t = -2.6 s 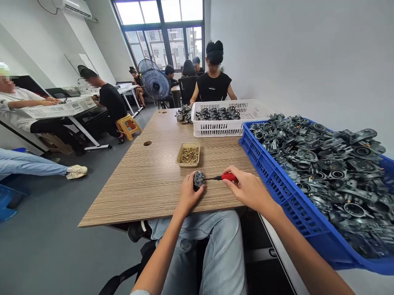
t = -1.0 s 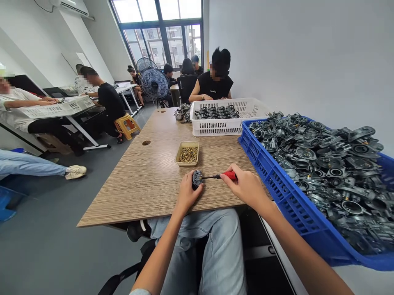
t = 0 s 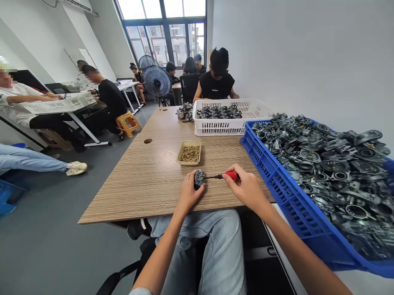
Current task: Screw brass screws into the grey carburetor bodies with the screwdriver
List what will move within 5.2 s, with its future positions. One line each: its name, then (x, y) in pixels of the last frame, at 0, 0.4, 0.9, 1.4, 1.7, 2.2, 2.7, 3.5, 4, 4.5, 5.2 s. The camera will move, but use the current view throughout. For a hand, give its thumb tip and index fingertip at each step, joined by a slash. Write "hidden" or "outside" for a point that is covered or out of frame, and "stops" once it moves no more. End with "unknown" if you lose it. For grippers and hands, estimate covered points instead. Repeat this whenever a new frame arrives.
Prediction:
red-handled screwdriver: (223, 175) (223, 176) (222, 177) (224, 177) (223, 177) (221, 178) (222, 178) (222, 181) (221, 184) (222, 177) (221, 179)
right hand: (224, 175)/(228, 176) (225, 175)/(228, 176) (223, 178)/(227, 178) (226, 177)/(230, 178) (226, 178)/(228, 178) (223, 180)/(224, 179) (226, 180)/(225, 178) (227, 184)/(225, 183) (225, 185)/(225, 185) (225, 181)/(225, 179) (225, 182)/(225, 181)

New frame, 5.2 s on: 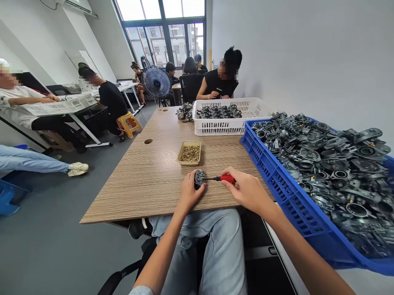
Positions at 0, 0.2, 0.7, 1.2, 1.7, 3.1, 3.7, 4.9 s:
right hand: (224, 181)/(224, 180) (224, 181)/(224, 179) (225, 179)/(226, 179) (226, 173)/(229, 174) (225, 173)/(229, 175) stops

